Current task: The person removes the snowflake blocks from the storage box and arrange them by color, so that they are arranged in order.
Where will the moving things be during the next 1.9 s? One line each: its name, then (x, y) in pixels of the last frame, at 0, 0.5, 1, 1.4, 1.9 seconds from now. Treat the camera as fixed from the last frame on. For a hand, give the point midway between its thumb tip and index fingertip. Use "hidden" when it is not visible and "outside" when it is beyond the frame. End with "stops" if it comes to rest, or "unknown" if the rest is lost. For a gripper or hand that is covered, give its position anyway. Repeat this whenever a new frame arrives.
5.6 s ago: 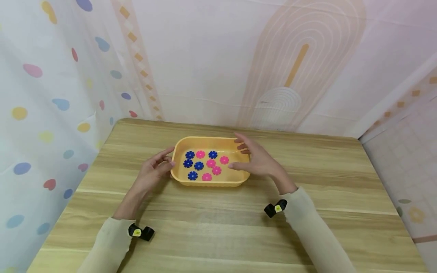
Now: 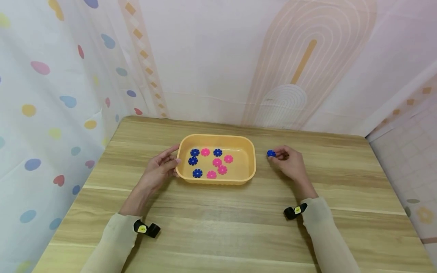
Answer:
right hand: (260, 155) (266, 157) (264, 148) (251, 142) (231, 141)

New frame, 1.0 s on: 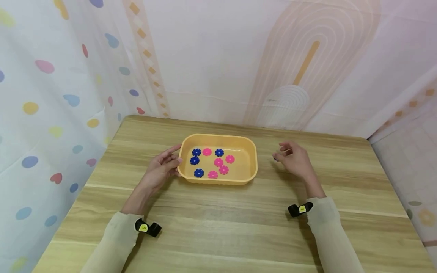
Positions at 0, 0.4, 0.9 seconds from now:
right hand: (265, 149) (253, 143) (232, 141)

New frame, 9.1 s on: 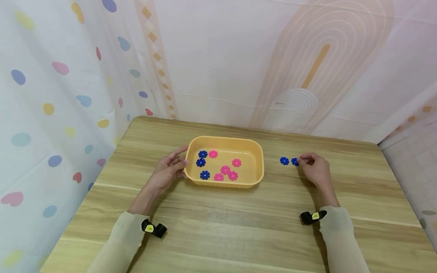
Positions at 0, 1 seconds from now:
right hand: (289, 159) (268, 147)

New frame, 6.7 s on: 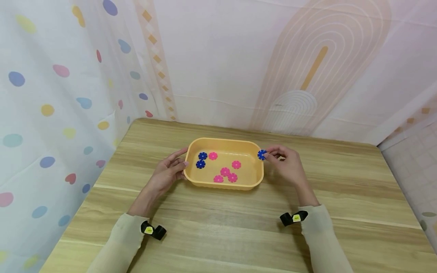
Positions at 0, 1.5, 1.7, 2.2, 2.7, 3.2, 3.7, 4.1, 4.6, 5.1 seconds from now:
blue snowflake block: (262, 155) (302, 162) (305, 164) stops
right hand: (254, 153) (294, 160) (297, 161) (300, 163) (300, 160) (292, 156) (275, 154) (261, 151) (247, 150) (241, 150)

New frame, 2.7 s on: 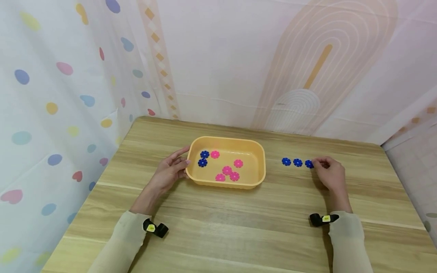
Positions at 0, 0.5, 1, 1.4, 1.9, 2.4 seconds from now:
right hand: (303, 160) (295, 155) (277, 153) (263, 150) (249, 149) (243, 149)

